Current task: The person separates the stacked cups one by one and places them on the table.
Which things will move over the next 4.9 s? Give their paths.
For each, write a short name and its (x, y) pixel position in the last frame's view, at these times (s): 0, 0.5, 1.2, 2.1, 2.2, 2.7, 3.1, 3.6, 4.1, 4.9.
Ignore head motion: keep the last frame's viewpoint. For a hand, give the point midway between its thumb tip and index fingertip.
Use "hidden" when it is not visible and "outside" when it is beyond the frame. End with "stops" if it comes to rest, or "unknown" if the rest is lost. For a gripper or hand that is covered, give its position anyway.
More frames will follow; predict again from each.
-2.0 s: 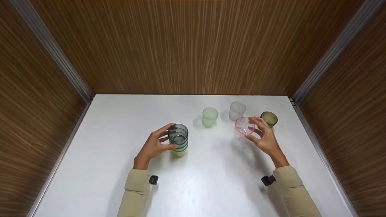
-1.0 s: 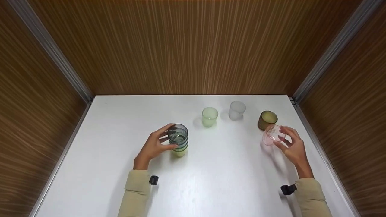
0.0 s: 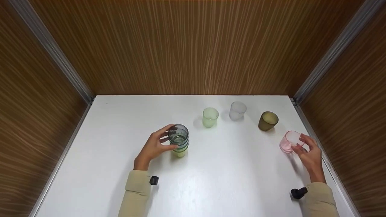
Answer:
right hand: (299, 139) (299, 139) (297, 132) (257, 125) (249, 125) (225, 127) (208, 131) (190, 133) (183, 132) (181, 132)

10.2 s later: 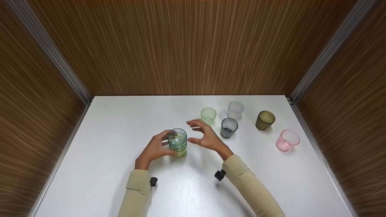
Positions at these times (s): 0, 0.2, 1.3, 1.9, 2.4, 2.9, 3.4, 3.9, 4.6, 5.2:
blue transparent cup: (177, 138) (177, 138) (178, 138) (177, 138) (177, 138) (178, 137) (178, 135) (182, 131) (199, 132) (218, 133)
right hand: (190, 130) (187, 132) (182, 136) (182, 136) (181, 136) (181, 135) (183, 132) (188, 129) (203, 129) (223, 131)

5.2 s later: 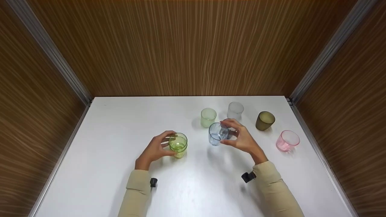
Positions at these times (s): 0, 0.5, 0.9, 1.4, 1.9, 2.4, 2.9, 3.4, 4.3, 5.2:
blue transparent cup: (218, 133) (234, 134) (246, 134) (252, 138) stops
right hand: (223, 131) (240, 132) (251, 133) (257, 134) (259, 136) (260, 136) (259, 129) (239, 125) (204, 130) (182, 139)

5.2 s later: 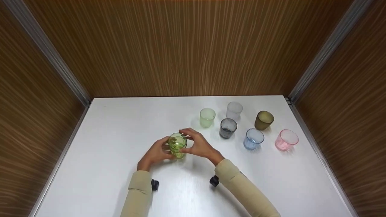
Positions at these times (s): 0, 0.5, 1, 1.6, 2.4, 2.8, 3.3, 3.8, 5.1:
green transparent cup: (177, 143) (178, 143) (178, 143) (177, 143) (177, 142) (177, 142) (177, 140) (183, 134) (214, 134)
right hand: (181, 139) (182, 140) (182, 140) (181, 141) (181, 141) (181, 140) (181, 138) (187, 132) (219, 133)

